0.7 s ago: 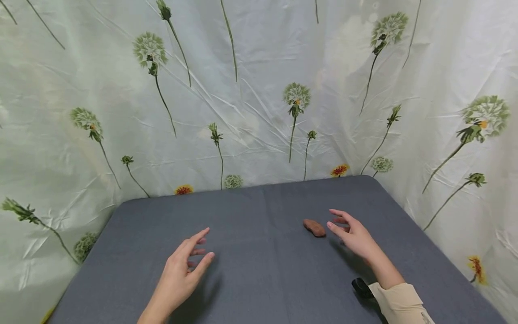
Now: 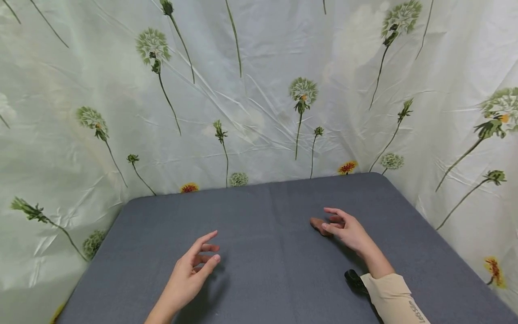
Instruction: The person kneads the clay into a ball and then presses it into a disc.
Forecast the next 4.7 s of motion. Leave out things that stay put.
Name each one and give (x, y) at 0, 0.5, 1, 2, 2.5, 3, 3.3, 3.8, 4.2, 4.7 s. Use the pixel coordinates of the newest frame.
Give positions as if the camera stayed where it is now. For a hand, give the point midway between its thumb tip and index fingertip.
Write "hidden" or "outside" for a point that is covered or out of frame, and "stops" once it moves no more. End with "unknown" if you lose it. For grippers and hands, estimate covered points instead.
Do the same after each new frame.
brown clay lump: (321, 226) (321, 225) (322, 225) (292, 225) (259, 231) (259, 216) (255, 217) (255, 221) (256, 223) (251, 223)
left hand: (217, 245) (220, 247) (220, 248) (223, 212) (238, 198) (236, 192) (230, 191) (232, 192) (239, 197) (230, 190)
right hand: (323, 218) (319, 223) (318, 226) (290, 225) (259, 229) (264, 199) (266, 199) (261, 205) (259, 201) (257, 205)

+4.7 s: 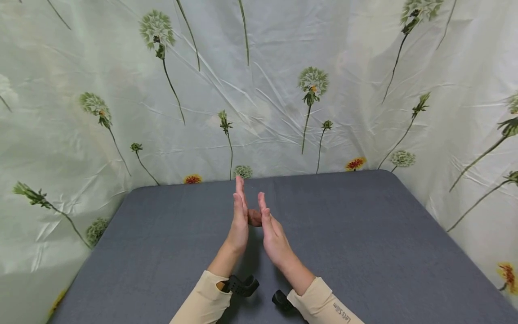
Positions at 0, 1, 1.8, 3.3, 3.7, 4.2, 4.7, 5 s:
brown clay lump: (255, 218) (259, 221) (257, 223) (260, 225) (264, 224) (257, 221) (258, 224) (250, 224)
left hand: (234, 184) (243, 190) (239, 188) (242, 192) (245, 196) (238, 188) (238, 190) (225, 185)
right hand: (262, 200) (264, 196) (262, 201) (268, 200) (272, 192) (268, 196) (264, 196) (258, 203)

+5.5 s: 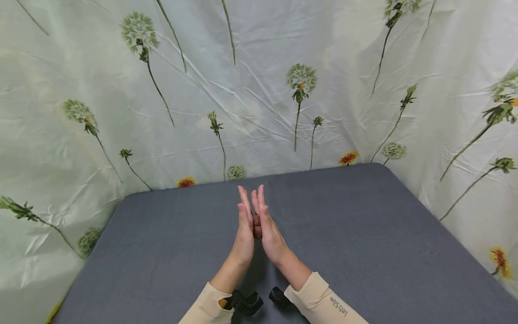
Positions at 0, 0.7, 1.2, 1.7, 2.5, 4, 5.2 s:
left hand: (234, 194) (232, 194) (224, 190) (242, 195) (241, 195) (233, 192) (243, 196)
right hand: (260, 197) (261, 195) (253, 201) (267, 188) (267, 190) (259, 193) (270, 186)

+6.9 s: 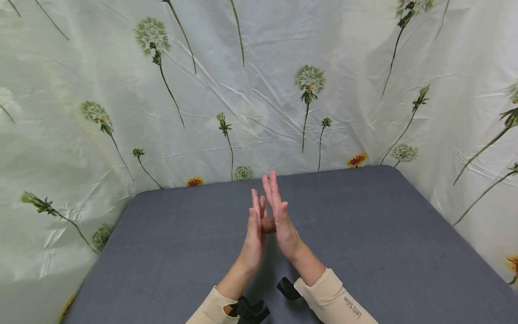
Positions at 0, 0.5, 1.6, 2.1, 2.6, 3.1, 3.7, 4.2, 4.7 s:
brown clay lump: (269, 225) (254, 226) (266, 224) (252, 226) (271, 225) (255, 224) (267, 226) (260, 225) (247, 225)
left hand: (249, 197) (233, 192) (245, 196) (230, 188) (251, 196) (238, 189) (246, 194) (236, 191) (222, 187)
right hand: (276, 187) (258, 199) (269, 188) (255, 197) (271, 186) (255, 196) (270, 187) (263, 188) (253, 197)

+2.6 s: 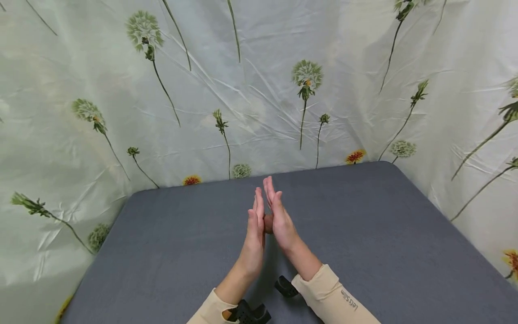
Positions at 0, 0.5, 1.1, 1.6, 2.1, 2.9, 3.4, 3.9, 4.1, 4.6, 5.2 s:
brown clay lump: (269, 224) (253, 223) (265, 225) (257, 225) (245, 225) (248, 226) (244, 229) (264, 225) (260, 226) (263, 226) (248, 224)
left hand: (249, 196) (235, 188) (243, 193) (233, 191) (218, 186) (223, 191) (218, 184) (245, 194) (237, 190) (239, 194) (221, 187)
right hand: (268, 185) (253, 196) (268, 186) (261, 188) (251, 196) (252, 195) (248, 201) (265, 188) (262, 193) (272, 184) (258, 191)

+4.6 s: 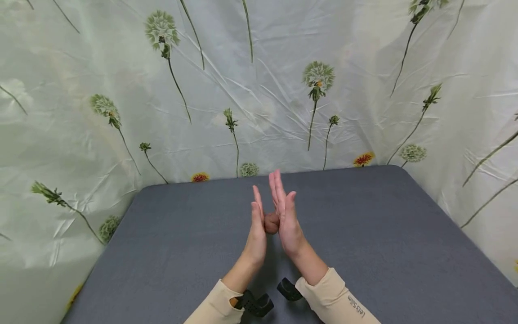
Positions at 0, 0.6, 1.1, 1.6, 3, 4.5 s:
brown clay lump: (271, 223) (257, 221) (261, 221) (263, 225) (264, 227) (257, 224)
left hand: (247, 191) (231, 184) (230, 182) (235, 192) (240, 197) (231, 186)
right hand: (282, 182) (268, 189) (270, 187) (272, 181) (268, 181) (262, 187)

